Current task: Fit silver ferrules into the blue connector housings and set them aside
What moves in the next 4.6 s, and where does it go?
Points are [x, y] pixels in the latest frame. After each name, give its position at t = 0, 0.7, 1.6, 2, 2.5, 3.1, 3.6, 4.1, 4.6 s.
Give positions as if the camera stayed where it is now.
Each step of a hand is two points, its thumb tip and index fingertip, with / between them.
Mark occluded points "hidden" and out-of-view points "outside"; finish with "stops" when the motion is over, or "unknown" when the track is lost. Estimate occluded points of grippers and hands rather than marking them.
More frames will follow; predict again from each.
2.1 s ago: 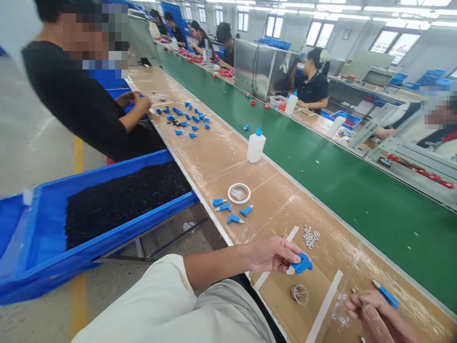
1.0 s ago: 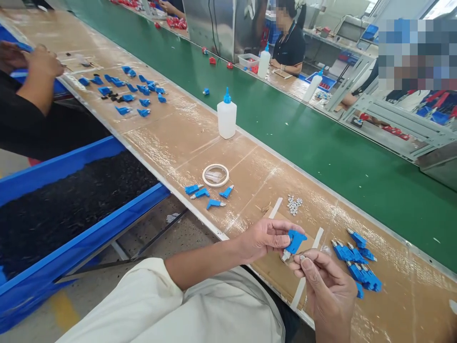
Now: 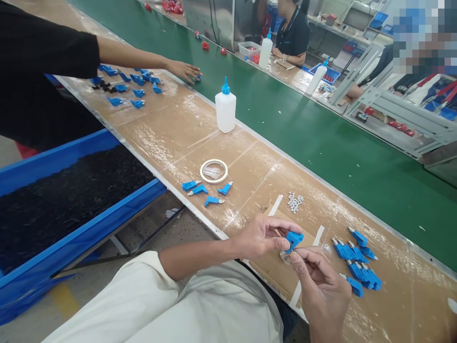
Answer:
blue connector housing: [293, 240] [299, 250] [302, 139] [270, 125] stops
blue connector housing: [358, 237] [358, 237] [358, 237] [358, 237] [372, 243] [338, 289] [288, 229] [270, 210] [273, 216]
left hand: [297, 247]/[302, 234] [303, 257]/[308, 243] [306, 148]/[305, 143] [336, 216]/[337, 213] [361, 246]/[355, 244] [353, 327]/[325, 282] [290, 226]/[289, 224] [270, 206]/[274, 209] [274, 211]/[276, 213]

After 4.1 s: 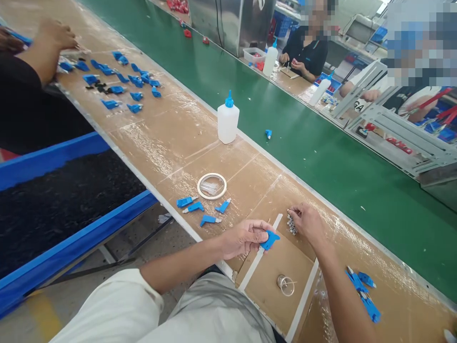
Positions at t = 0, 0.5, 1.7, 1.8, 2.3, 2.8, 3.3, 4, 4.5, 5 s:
blue connector housing: [269, 240] [271, 246] [274, 261] [278, 264] [286, 282] [287, 286] [285, 284] [272, 253] [269, 251] [269, 250]
thin wooden applicator stick: [289, 283] [289, 283] [295, 292] [297, 295] [307, 311] [299, 305] [295, 302] [292, 291] stops
left hand: [269, 237]/[272, 235] [273, 242]/[275, 239] [278, 263]/[279, 255] [281, 267]/[283, 258] [291, 278]/[288, 283] [295, 282]/[289, 290] [291, 281]/[287, 285] [275, 251]/[275, 255] [272, 247]/[273, 251] [272, 245]/[273, 250]
right hand: [288, 209]/[289, 217] [297, 286]/[298, 278] [296, 297]/[291, 293] [299, 299]/[294, 297] [320, 320]/[317, 319] [307, 312]/[306, 314] [301, 307]/[298, 310] [298, 296]/[293, 288] [308, 236]/[304, 236] [301, 223]/[298, 229]

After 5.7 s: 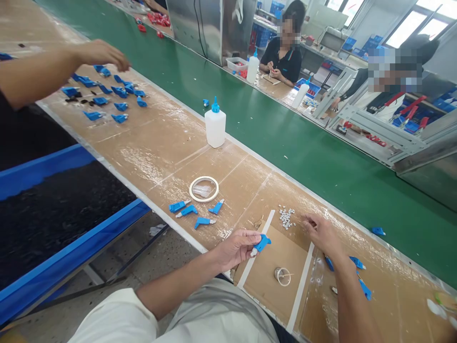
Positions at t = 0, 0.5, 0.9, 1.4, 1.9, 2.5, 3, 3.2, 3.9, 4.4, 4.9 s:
blue connector housing: [261, 243] [261, 241] [261, 241] [271, 250] [289, 264] [298, 269] [296, 268] [295, 266] [294, 268] [303, 281] [305, 288]
small silver ferrule: hidden hidden [292, 224] [305, 248] [318, 285] [300, 286] [290, 279] [288, 278] hidden hidden hidden
left hand: [264, 237]/[266, 243] [263, 236]/[266, 242] [262, 237]/[265, 243] [269, 242]/[272, 248] [284, 254]/[284, 257] [289, 261]/[291, 256] [292, 267]/[294, 256] [292, 267]/[294, 255] [292, 272]/[293, 258] [306, 286]/[306, 272] [308, 290]/[307, 273]
right hand: [303, 223]/[296, 221] [296, 222]/[294, 230] [294, 227]/[296, 231] [305, 247]/[303, 246] [323, 286]/[319, 283] [303, 288]/[299, 283] [291, 281]/[289, 283] [290, 279]/[288, 283] [287, 281]/[290, 285] [298, 295]/[299, 285] [297, 299]/[298, 286]

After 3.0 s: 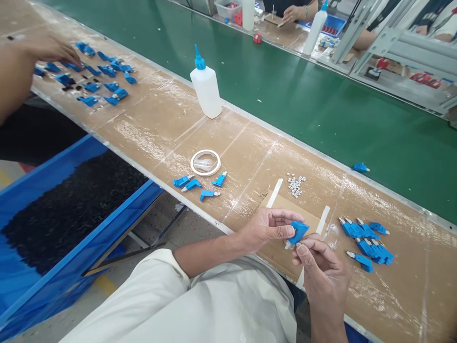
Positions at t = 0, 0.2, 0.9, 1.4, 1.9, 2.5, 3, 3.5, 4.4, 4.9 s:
blue connector housing: [298, 232] [296, 230] [296, 231] [305, 245] [308, 252] [302, 243] [300, 243] [300, 242] [289, 147] [283, 92]
blue connector housing: [361, 168] [361, 168] [361, 168] [361, 168] [361, 168] [361, 168] [361, 168] [361, 168] [361, 168] [328, 120]
left hand: [298, 232]/[304, 223] [298, 232]/[304, 222] [299, 237]/[303, 225] [314, 251]/[317, 238] [316, 255]/[318, 239] [314, 245]/[315, 234] [316, 249]/[318, 236] [314, 247]/[319, 233] [282, 110]/[278, 105] [307, 134]/[305, 129]
right hand: [300, 246]/[298, 248] [299, 245]/[296, 249] [295, 246]/[299, 251] [306, 259]/[308, 250] [305, 263]/[309, 252] [311, 255]/[314, 248] [309, 256]/[312, 251] [307, 252]/[310, 249] unknown

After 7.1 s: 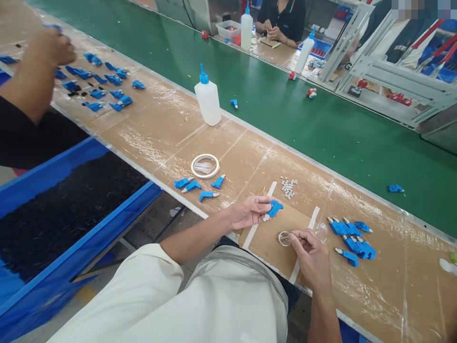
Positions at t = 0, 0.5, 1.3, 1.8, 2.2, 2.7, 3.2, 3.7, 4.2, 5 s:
blue connector housing: [273, 209] [280, 214] [291, 230] [290, 230] [289, 230] [284, 225] [267, 203] [257, 189] [258, 184] [261, 200]
thin wooden applicator stick: [287, 237] [292, 240] [299, 240] [299, 242] [298, 240] [294, 242] [289, 239] stops
left hand: [273, 209]/[280, 206] [281, 214]/[282, 214] [293, 227]/[294, 232] [292, 227]/[293, 232] [290, 227]/[293, 233] [284, 223]/[286, 229] [269, 202]/[271, 206] [260, 191]/[266, 197] [260, 188]/[264, 194] [260, 201]/[265, 204]
right hand: [290, 234]/[288, 238] [295, 244]/[290, 243] [310, 248]/[308, 247] [305, 247]/[301, 245] [308, 246]/[305, 246] [305, 245]/[301, 242] [314, 223]/[311, 222] [287, 177]/[285, 181] unknown

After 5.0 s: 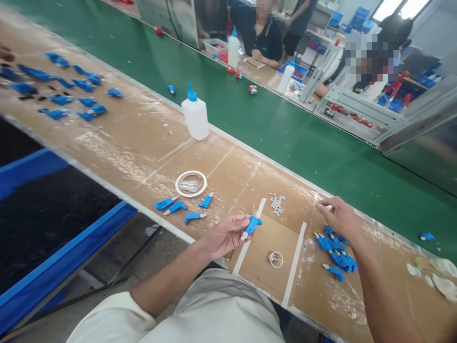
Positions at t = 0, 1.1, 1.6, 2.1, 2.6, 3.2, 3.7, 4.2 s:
blue connector housing: [252, 226] [248, 229] [264, 233] [276, 243] [280, 245] [291, 245] [285, 239] [283, 245]
small silver ferrule: hidden hidden [301, 247] [300, 260] [300, 271] [296, 268] [296, 266] [287, 256]
left hand: [250, 223]/[254, 224] [246, 224]/[249, 228] [264, 229]/[271, 231] [276, 240]/[281, 241] [281, 241]/[283, 244] [288, 240]/[294, 247] [283, 236]/[286, 238] [285, 248]/[287, 235]
right hand: [316, 205]/[314, 206] [266, 194]/[268, 195] [305, 248]/[298, 245] [303, 260]/[299, 257] [303, 273]/[300, 272] [298, 269]/[297, 267] [296, 267]/[294, 265] [288, 258]/[285, 259]

